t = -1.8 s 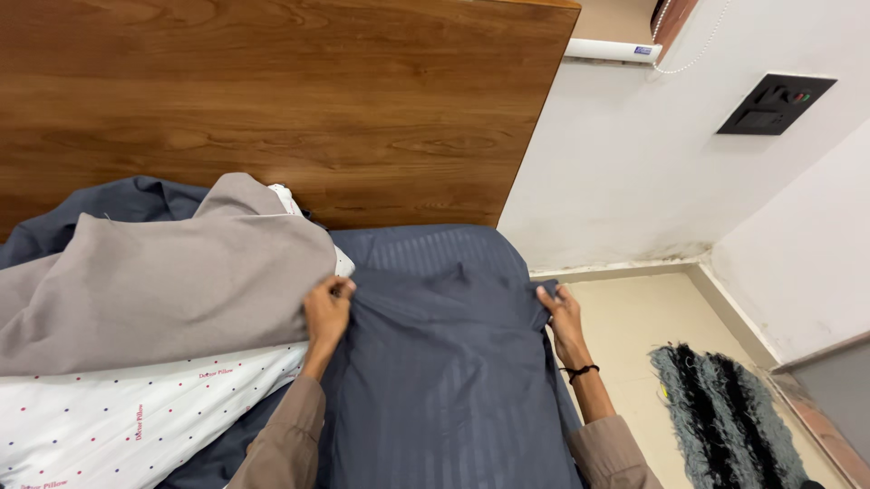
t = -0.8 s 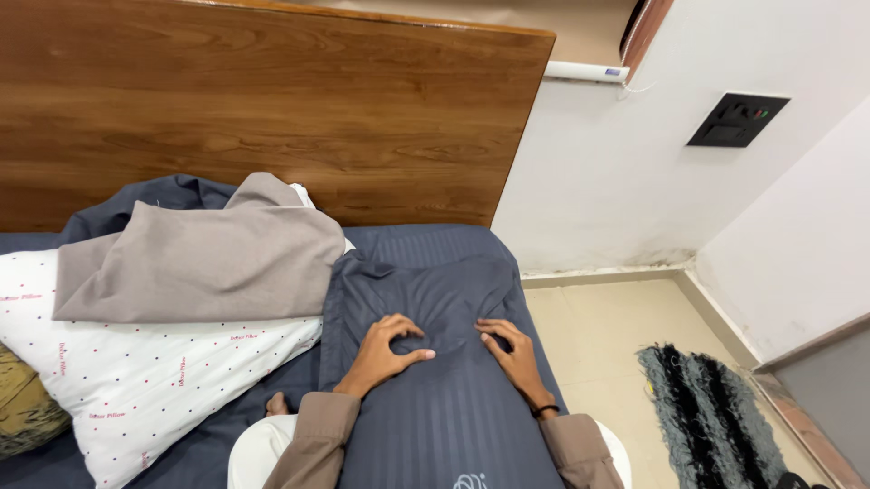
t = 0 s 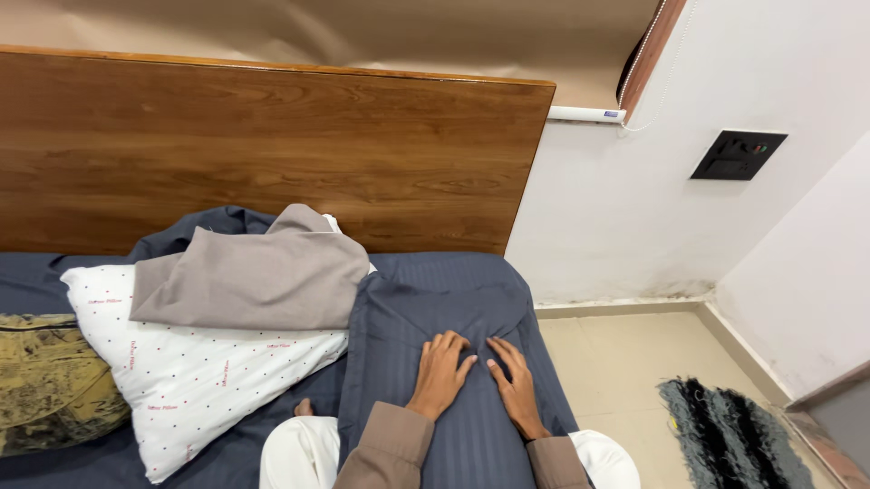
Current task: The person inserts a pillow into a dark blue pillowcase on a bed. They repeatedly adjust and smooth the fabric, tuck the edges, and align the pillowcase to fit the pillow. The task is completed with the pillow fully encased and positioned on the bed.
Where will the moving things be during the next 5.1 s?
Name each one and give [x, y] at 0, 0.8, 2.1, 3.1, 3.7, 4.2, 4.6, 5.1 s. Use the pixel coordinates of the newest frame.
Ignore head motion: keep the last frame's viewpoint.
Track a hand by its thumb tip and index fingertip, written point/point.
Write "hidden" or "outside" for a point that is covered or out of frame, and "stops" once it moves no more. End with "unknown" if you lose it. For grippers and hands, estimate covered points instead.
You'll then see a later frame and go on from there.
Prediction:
pillow in dark blue striped pillowcase: [446, 401] [442, 395] [447, 397] [456, 412] [455, 415] [452, 416] [456, 415] [455, 306]
left hand: [477, 360]/[468, 348] [471, 347]/[470, 348] [391, 349]/[386, 336] [381, 358]/[385, 361] [409, 377]/[407, 365] [399, 362]/[382, 389] [414, 383]/[379, 376] [395, 299]/[374, 281]
right hand: [491, 362]/[490, 344] [497, 351]/[497, 347] [520, 358]/[511, 348] [540, 356]/[537, 358] [507, 358]/[508, 355] [506, 356]/[510, 365] [507, 379]/[521, 369] [496, 316]/[512, 290]

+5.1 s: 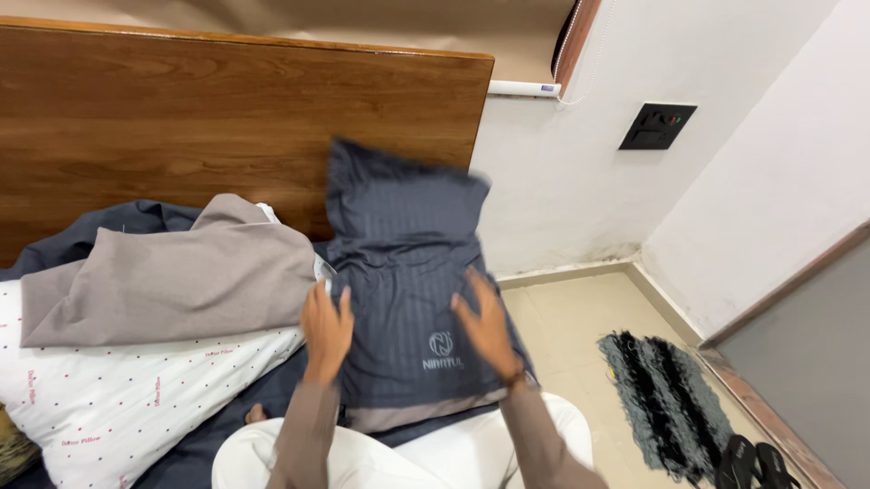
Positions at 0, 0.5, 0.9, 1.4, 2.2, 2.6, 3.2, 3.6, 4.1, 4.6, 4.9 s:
left hand: [347, 292]/[322, 276] [356, 388]/[328, 364] [348, 391]/[338, 350] [322, 410]/[326, 372] [384, 392]/[393, 378] [378, 395]/[391, 377] [426, 412]/[432, 364] [457, 360]/[460, 331] [452, 339]/[452, 301] [442, 310]/[455, 285] [458, 353]/[466, 313]
right hand: [453, 298]/[468, 270] [417, 416]/[399, 396] [390, 422]/[380, 383] [396, 426]/[384, 383] [456, 369]/[448, 348] [463, 383]/[457, 373] [469, 380]/[463, 372] [509, 354]/[509, 329] [494, 354]/[491, 341] [528, 360]/[522, 336] [535, 359]/[534, 352]

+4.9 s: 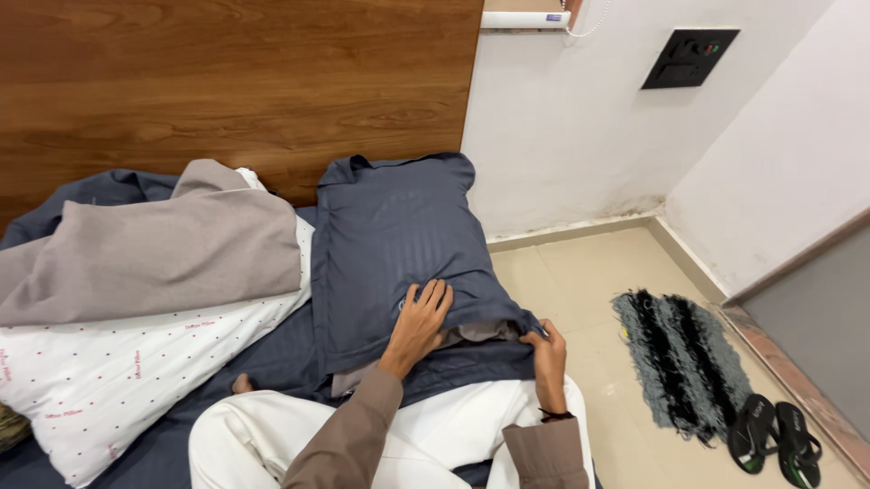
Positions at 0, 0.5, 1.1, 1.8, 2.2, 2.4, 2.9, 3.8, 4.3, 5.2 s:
left hand: [442, 327]/[449, 286] [358, 361]/[354, 300] [323, 387]/[309, 331] [265, 417]/[278, 388] [364, 415]/[369, 405] [391, 391]/[400, 373] [408, 377]/[412, 351] [414, 375]/[404, 384] [359, 386]/[342, 368] [342, 383]/[343, 349]
right hand: [526, 331]/[527, 323] [492, 336]/[493, 319] [437, 380]/[422, 378] [364, 403]/[372, 371] [390, 408]/[373, 379] [438, 384]/[424, 367] [426, 375]/[414, 336] [467, 375]/[463, 365] [494, 346]/[493, 339] [505, 344]/[500, 333]

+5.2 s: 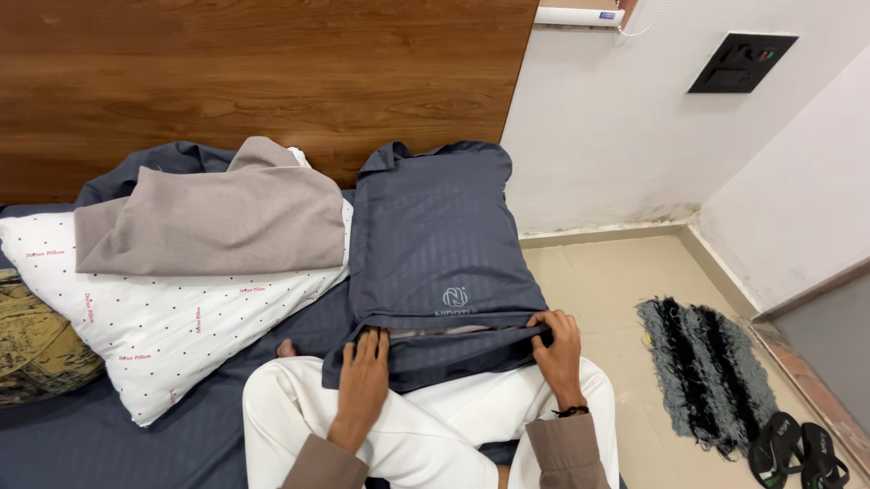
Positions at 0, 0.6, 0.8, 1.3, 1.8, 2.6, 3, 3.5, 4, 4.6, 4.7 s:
pillow in dark blue striped pillowcase: [438, 258] [439, 262] [440, 262] [439, 256] [439, 257] [443, 258] [441, 261] [439, 259] [436, 258] [447, 238] [451, 226]
left hand: [378, 358]/[381, 326] [498, 353]/[501, 338] [525, 349]/[533, 326] [531, 353]/[504, 332] [535, 343]/[528, 339] [550, 361]/[543, 335] [531, 364]/[527, 338] [358, 358]/[358, 341] [360, 353]/[359, 343] [348, 269]/[343, 256] [338, 286]/[337, 267]
right hand: [537, 337]/[533, 326] [548, 343]/[553, 313] [547, 329]/[551, 313] [561, 318]/[562, 314] [550, 325]/[556, 311] [557, 331]/[561, 306] [549, 330]/[546, 309] [545, 322]/[544, 308] [539, 333]/[536, 315] [587, 284]/[584, 271] [595, 292]/[590, 278]

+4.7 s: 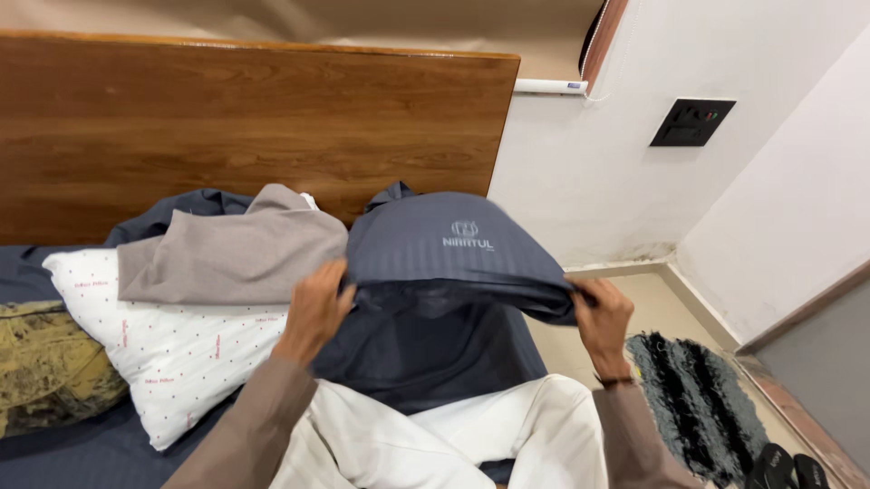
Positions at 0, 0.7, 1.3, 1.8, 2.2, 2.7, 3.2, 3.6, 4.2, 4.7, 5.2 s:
pillow in dark blue striped pillowcase: [446, 244] [456, 296] [449, 380] [448, 352] [456, 373] [458, 368] [446, 269] [439, 276] [441, 269] [439, 281] [447, 285]
left hand: [351, 298]/[350, 281] [343, 403]/[354, 397] [380, 442]/[401, 414] [478, 292]/[465, 265] [454, 312]/[431, 291] [404, 345]/[372, 336] [395, 262]/[383, 234] [377, 326]/[352, 313] [388, 295]/[395, 304] [376, 344]/[358, 353] [365, 349]/[349, 347]
right hand: [573, 298]/[568, 286] [593, 382]/[569, 367] [588, 451]/[568, 426] [478, 291]/[499, 261] [472, 320]/[487, 294] [499, 313]/[527, 315] [477, 252]/[489, 225] [460, 351]/[472, 297] [503, 310]/[518, 278] [538, 316]/[526, 326] [547, 329]/[535, 328]

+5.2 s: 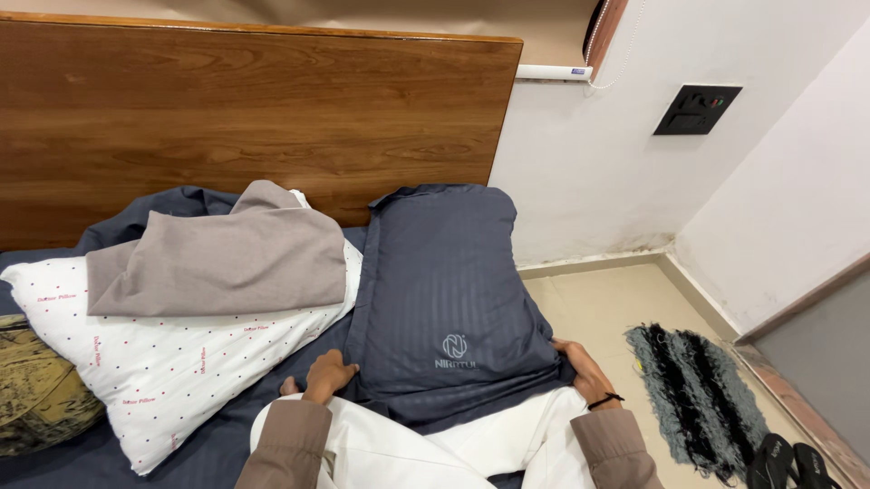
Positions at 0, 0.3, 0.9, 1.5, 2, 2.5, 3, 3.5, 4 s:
pillow in dark blue striped pillowcase: [446, 299] [444, 297] [449, 299] [451, 362] [444, 332] [449, 351] [449, 355] [463, 328] [409, 315]
left hand: [358, 365]/[340, 362] [357, 365]/[341, 361] [316, 363]/[317, 355] [346, 429]/[340, 388] [504, 271]/[480, 216] [474, 328]/[466, 299] [422, 334]/[379, 317] [443, 316]/[414, 308] [365, 359]/[350, 335]
right hand: [550, 345]/[537, 342] [551, 337]/[537, 341] [584, 324]/[576, 320] [621, 467]/[618, 456] [578, 257]/[584, 226] [477, 332]/[492, 301] [485, 399]/[496, 352] [552, 349]/[550, 318] [553, 327]/[549, 330]

